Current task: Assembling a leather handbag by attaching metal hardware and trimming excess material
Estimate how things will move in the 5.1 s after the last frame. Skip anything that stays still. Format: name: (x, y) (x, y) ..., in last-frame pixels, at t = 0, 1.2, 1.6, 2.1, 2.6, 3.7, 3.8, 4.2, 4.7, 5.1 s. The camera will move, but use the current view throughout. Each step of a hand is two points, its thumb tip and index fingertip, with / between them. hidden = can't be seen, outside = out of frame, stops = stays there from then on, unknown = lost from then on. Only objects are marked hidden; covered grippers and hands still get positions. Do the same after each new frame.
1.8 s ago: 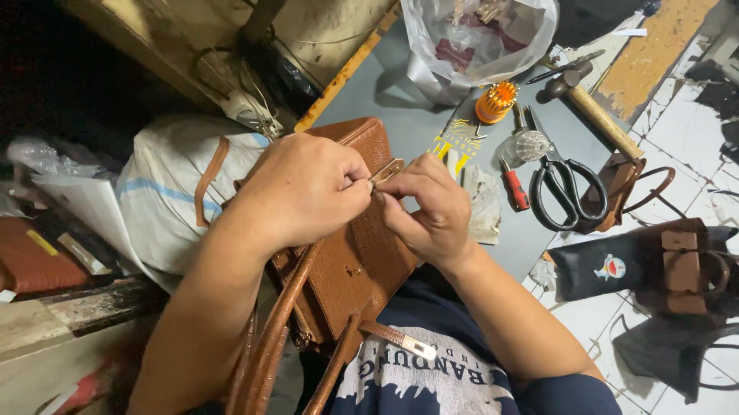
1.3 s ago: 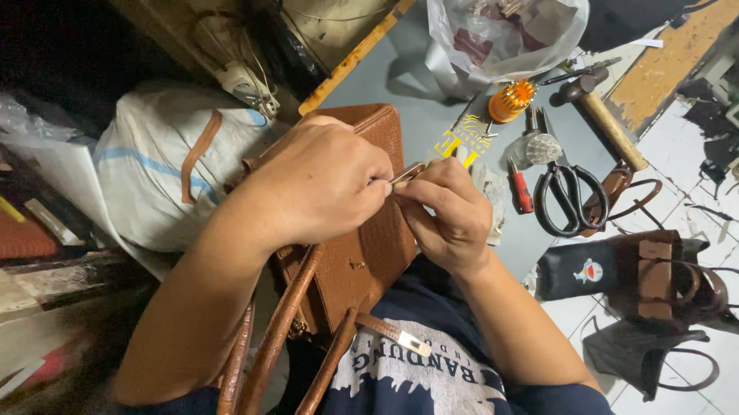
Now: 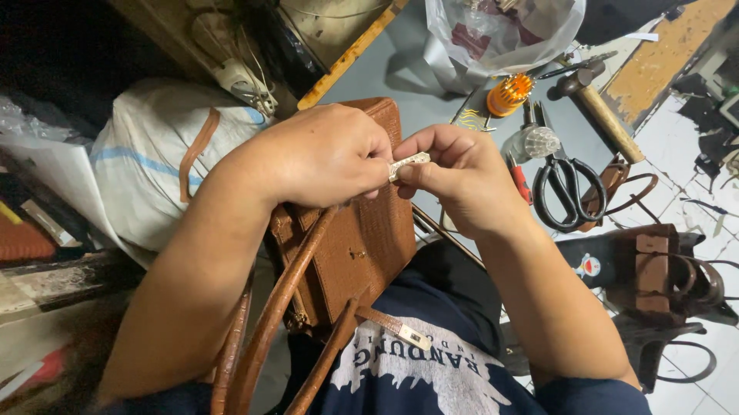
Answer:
red-handled screwdriver: (518, 179) (526, 175) (468, 187) (423, 182) (414, 182) (417, 188) stops
left hand: (372, 175)/(367, 198) (373, 175)/(364, 186) (368, 172)/(347, 190) (367, 174)/(352, 191) (369, 178)/(362, 189) (370, 181)/(363, 191) (370, 180)/(362, 190) stops
right hand: (409, 172)/(400, 158) (531, 188)/(536, 181) (485, 203)/(484, 184) (442, 195)/(426, 179) (429, 189)/(419, 175) (422, 201)/(436, 177) (422, 200)/(432, 182) (420, 202)/(431, 185) (422, 200)/(433, 188) (426, 205)/(431, 183)

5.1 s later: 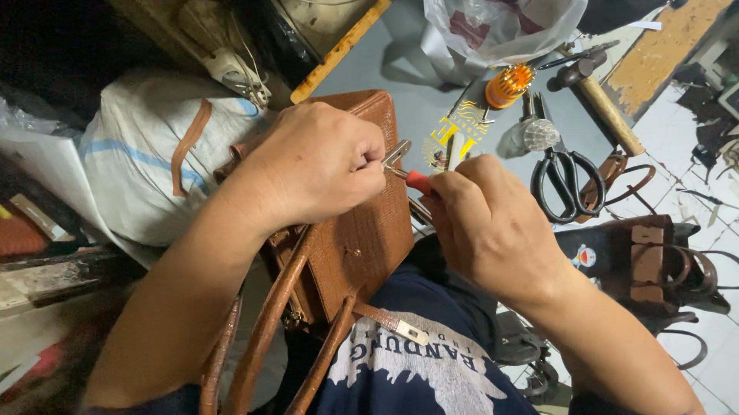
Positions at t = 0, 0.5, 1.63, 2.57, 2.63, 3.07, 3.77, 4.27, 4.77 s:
brown leather handbag: (343, 227) (344, 228) (352, 224) (328, 220) (322, 223) (293, 217) (325, 241) (321, 238) (321, 235)
red-handled screwdriver: (418, 181) (421, 185) (493, 160) stops
left hand: (370, 167)/(357, 177) (369, 172)/(358, 182) (365, 196)/(374, 192) (155, 180)/(167, 172) (190, 206)/(198, 201) (192, 286)/(210, 246) (249, 243)/(208, 187) (260, 231)/(205, 180) (295, 240)/(212, 191)
right hand: (427, 198)/(433, 175) (422, 197)/(434, 179) (487, 196)/(497, 178) (303, 192)/(296, 132) (301, 194)/(305, 136) (283, 146)/(320, 115) (388, 192)/(411, 162) (352, 241)/(340, 230) (345, 234)/(338, 227)

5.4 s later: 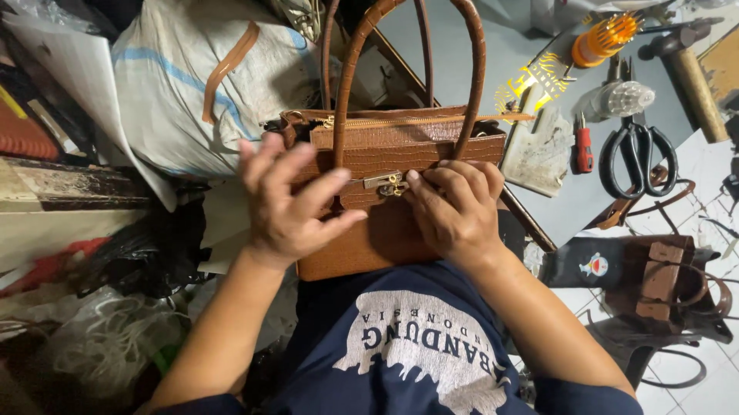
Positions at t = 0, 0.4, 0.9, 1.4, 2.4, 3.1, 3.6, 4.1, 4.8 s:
left hand: (365, 204)/(337, 163) (360, 198)/(355, 180) (369, 192)/(369, 175) (297, 192)/(269, 129) (335, 197)/(335, 178) (330, 183)/(326, 167) (333, 189)/(328, 171) (339, 189)/(328, 174) (306, 162)/(286, 116)
right hand: (406, 188)/(407, 175) (407, 185)/(402, 172) (404, 186)/(402, 166) (393, 198)/(391, 181) (340, 223)/(335, 215) (411, 207)/(410, 190) (412, 188)/(406, 177) (398, 183)/(413, 195) (481, 177)/(490, 158)

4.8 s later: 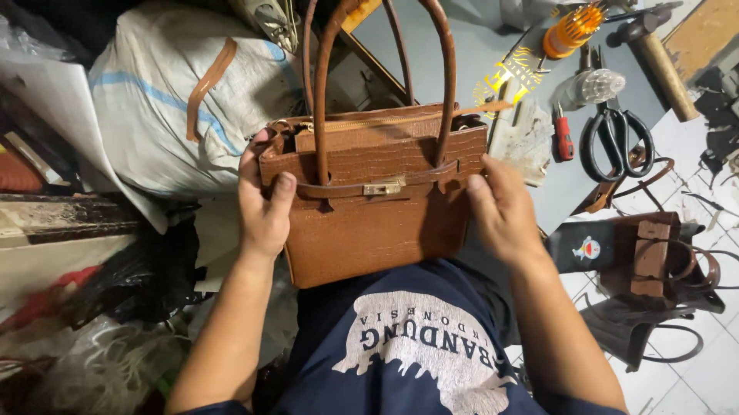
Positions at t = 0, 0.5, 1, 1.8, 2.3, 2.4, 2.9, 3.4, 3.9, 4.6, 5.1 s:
brown leather handbag: (375, 194) (377, 181) (377, 193) (374, 189) (378, 191) (377, 190) (373, 182) (379, 190) (368, 190) (390, 183) (363, 197)
left hand: (295, 182)/(271, 136) (305, 230)/(276, 148) (332, 258)/(283, 161) (325, 249)/(280, 159) (324, 253)/(281, 154) (325, 253)/(280, 153) (307, 230)/(276, 151) (313, 225)/(290, 168) (354, 233)/(347, 198) (346, 233)/(355, 190) (310, 232)/(322, 203)
right hand: (476, 178)/(483, 157) (481, 184)/(486, 142) (470, 198)/(476, 150) (466, 195)/(473, 151) (469, 199)/(477, 155) (469, 200)/(477, 156) (430, 261)/(471, 82) (406, 205)/(397, 125) (403, 227)/(386, 136) (494, 174)/(471, 165) (417, 233)/(415, 220)

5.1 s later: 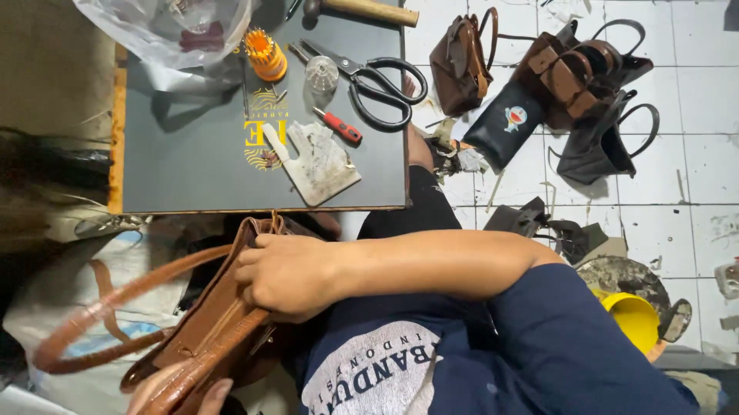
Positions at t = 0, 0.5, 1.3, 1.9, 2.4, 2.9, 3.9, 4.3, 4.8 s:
brown leather handbag: (214, 329) (170, 335) (165, 369) outside (155, 375) (105, 392) (415, 206) (588, 169) (612, 189)
left hand: (223, 387)/(202, 363) (182, 400)/(70, 374) (223, 394)/(113, 359) (253, 404)/(179, 396) (273, 278)/(221, 248) (261, 301)/(204, 277) (266, 196)/(229, 73) (513, 184)/(542, 154) (572, 180)/(586, 178)
right hand: (269, 306)/(261, 297) (202, 382)/outside (119, 407)/(107, 382) outside/(86, 403) outside/(105, 414) outside/(45, 407) outside outside outside

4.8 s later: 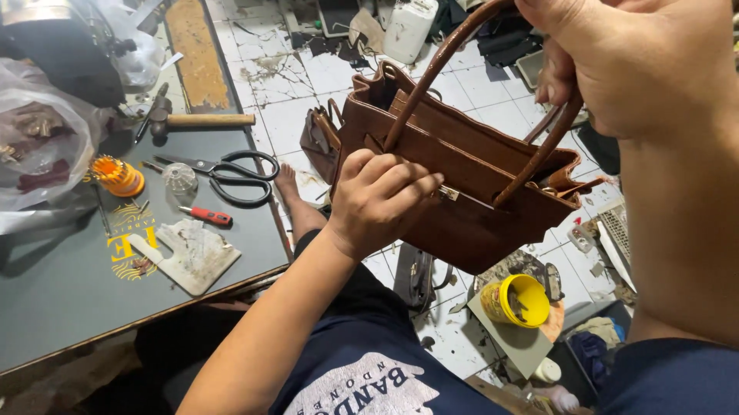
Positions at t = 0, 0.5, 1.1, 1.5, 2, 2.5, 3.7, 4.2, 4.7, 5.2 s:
brown leather handbag: (456, 179) (440, 174) (427, 171) (431, 169) (454, 186) (462, 186) (424, 178) (464, 190) (461, 220) (496, 213)
left hand: (436, 183)/(441, 178) (445, 208)/(468, 197) (440, 217)/(457, 208) (445, 224)/(456, 211) (357, 173)/(315, 109) (411, 196)/(384, 149) (453, 215)/(457, 207) (381, 179)/(357, 133) (368, 199)/(367, 188) (365, 221)/(363, 206)
right hand: outside/(546, 33) outside/(537, 30) outside/(525, 32) outside/(543, 7) outside/(597, 18) (567, 7)/(581, 43) (502, 18)/(507, 78) (544, 38)/(563, 66) (544, 86)/(546, 92) (581, 147)/(585, 158)

